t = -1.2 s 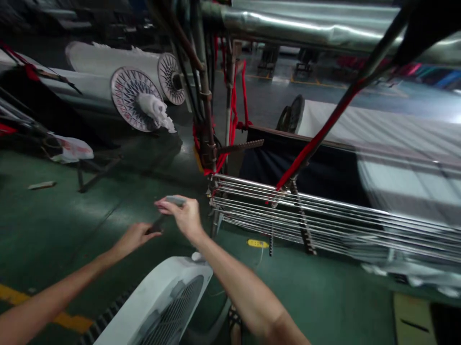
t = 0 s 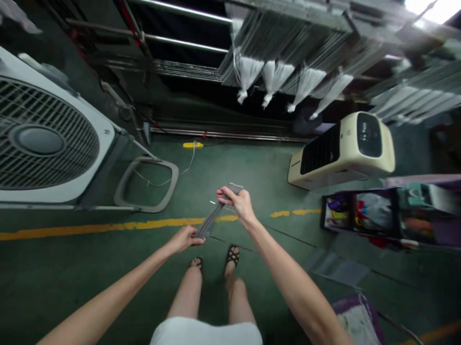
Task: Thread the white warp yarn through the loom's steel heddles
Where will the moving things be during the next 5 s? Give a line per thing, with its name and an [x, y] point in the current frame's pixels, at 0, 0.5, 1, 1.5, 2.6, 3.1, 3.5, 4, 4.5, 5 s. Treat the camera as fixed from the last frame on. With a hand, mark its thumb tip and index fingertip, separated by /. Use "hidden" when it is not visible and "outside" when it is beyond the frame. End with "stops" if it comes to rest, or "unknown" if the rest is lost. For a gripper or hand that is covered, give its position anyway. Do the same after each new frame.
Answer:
bundle of steel heddles: [215, 213] [197, 228] [193, 216] [195, 217] [208, 224] [213, 225] [212, 225] [211, 225] [208, 223] [207, 222]
long flat steel rod: [306, 243] [306, 243] [306, 243] [306, 243] [306, 243] [306, 243] [306, 243] [306, 243] [256, 225] [253, 225]
left hand: [204, 241]/[203, 241] [192, 249]/[191, 247] [188, 229]/[187, 228] [189, 230]/[188, 230] [201, 233]/[203, 236] [216, 210]/[217, 206] [219, 209]/[219, 209] [217, 207]/[217, 207] [211, 205]/[210, 205] [210, 206]/[209, 206]
right hand: [222, 187]/[220, 189] [204, 210]/[203, 211] [199, 204]/[199, 204] [202, 205]/[202, 206] [214, 209]/[215, 208] [216, 210]/[216, 209] [214, 207]/[212, 207] [211, 208]/[211, 206] [211, 208]/[212, 204] [213, 205]/[213, 203]

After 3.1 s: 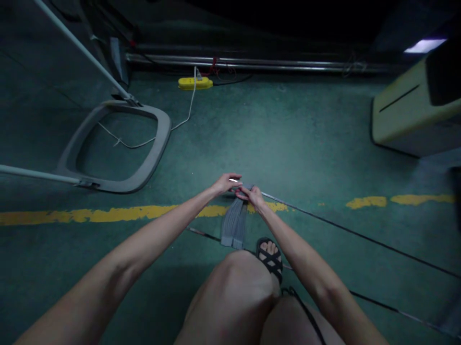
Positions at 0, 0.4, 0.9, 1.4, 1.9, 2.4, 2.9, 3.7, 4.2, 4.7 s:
bundle of steel heddles: [234, 220] [231, 220] [229, 218] [223, 214] [221, 212] [227, 213] [228, 212] [236, 223] [264, 233] [326, 240]
long flat steel rod: [346, 229] [346, 229] [346, 229] [332, 222] [327, 222] [330, 225] [332, 227] [343, 230] [360, 242] [320, 216]
left hand: [240, 186]/[240, 180] [246, 186]/[245, 185] [241, 182]/[241, 181] [228, 177]/[227, 179] [226, 180]/[224, 179] [232, 178]/[230, 178] [233, 181]/[234, 180] [237, 182]/[234, 182] [215, 180]/[212, 181] [244, 208]/[241, 208]
right hand: [239, 187]/[238, 187] [235, 181]/[232, 181] [230, 181]/[230, 178] [229, 184]/[230, 177] [233, 175]/[234, 172] [252, 188]/[247, 182] [265, 198]/[257, 192] [241, 188]/[240, 180] [290, 219]/[298, 206] [304, 240]/[306, 227]

